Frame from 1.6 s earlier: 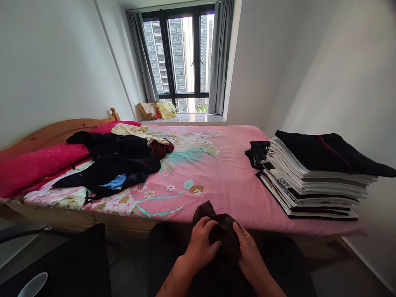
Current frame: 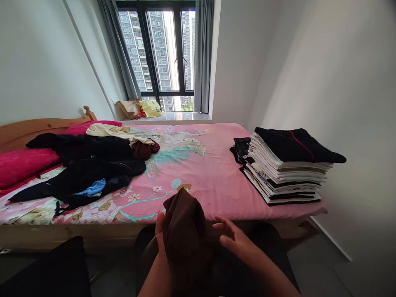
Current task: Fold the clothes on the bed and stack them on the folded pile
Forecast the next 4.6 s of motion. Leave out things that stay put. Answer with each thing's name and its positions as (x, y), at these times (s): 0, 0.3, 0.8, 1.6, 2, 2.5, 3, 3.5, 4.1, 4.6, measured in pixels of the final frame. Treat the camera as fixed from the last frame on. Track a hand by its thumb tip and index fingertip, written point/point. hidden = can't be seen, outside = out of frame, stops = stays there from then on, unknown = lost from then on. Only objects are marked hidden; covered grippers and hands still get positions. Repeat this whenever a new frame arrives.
brown short-sleeved shirt: (187, 231) (204, 229) (217, 227) (192, 231) (213, 238) (250, 247) (277, 263) (280, 275) (257, 247) (235, 247)
left hand: (163, 213)/(178, 207) (168, 220)/(184, 212) (191, 224)/(205, 229) unknown
right hand: (220, 235)/(216, 218) (235, 202)/(228, 208) (246, 179)/(247, 173) (235, 230)/(238, 215) (252, 210)/(246, 199) (279, 221)/(271, 215) (314, 249)/(309, 244) (323, 267)/(311, 261) (307, 234)/(299, 231) (261, 246)/(260, 251)

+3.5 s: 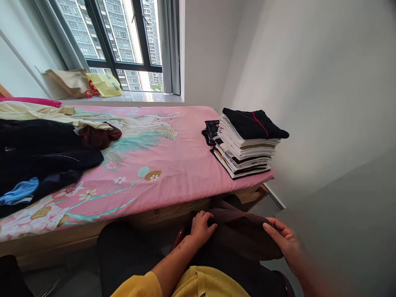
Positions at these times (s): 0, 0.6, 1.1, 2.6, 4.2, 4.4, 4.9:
brown short-sleeved shirt: (238, 234) (221, 218) (202, 224) (175, 145) (163, 177) stops
left hand: (215, 226)/(214, 219) (194, 203)/(191, 207) (201, 188)/(205, 192) (79, 108)/(89, 99) (110, 194)/(111, 193) (136, 211)/(140, 215) (168, 209)/(167, 215)
right hand: (265, 223)/(258, 220) (256, 200)/(251, 199) (221, 218)/(221, 222) (257, 112)/(248, 111) (178, 257)/(171, 258) (189, 208)/(186, 209) (197, 165)/(199, 167)

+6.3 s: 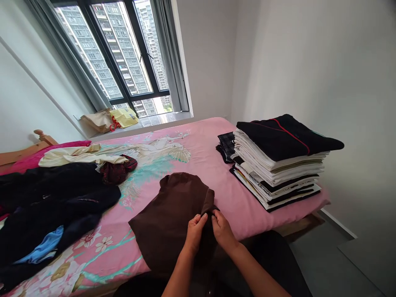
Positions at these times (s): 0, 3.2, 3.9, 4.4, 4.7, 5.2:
brown short-sleeved shirt: (174, 218) (193, 230) (191, 227) (193, 230) (187, 233) (187, 235)
left hand: (206, 214)/(206, 222) (189, 213)/(185, 203) (224, 204)/(222, 198) (199, 207)/(197, 210) (184, 238)/(180, 247) (192, 243)/(187, 248)

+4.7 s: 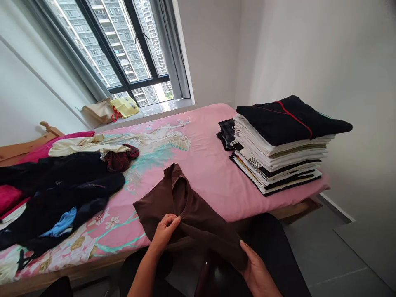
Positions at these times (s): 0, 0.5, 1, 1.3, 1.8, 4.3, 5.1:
brown short-sleeved shirt: (184, 214) (185, 216) (183, 210) (187, 216) (193, 218) hidden (254, 276)
left hand: (181, 218)/(178, 226) (188, 222)/(184, 226) (205, 205)/(204, 206) (217, 207)/(215, 205) (172, 255)/(167, 246) unknown
right hand: (243, 241)/(236, 238) (247, 240)/(241, 236) (239, 236)/(244, 224) (237, 212)/(236, 210) (234, 215)/(235, 213) unknown

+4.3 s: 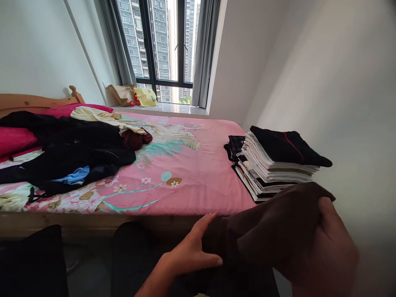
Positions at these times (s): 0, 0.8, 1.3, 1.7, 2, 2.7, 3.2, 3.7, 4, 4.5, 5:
brown short-sleeved shirt: hidden (248, 228) (190, 178) (190, 178) (190, 177) (191, 183) stops

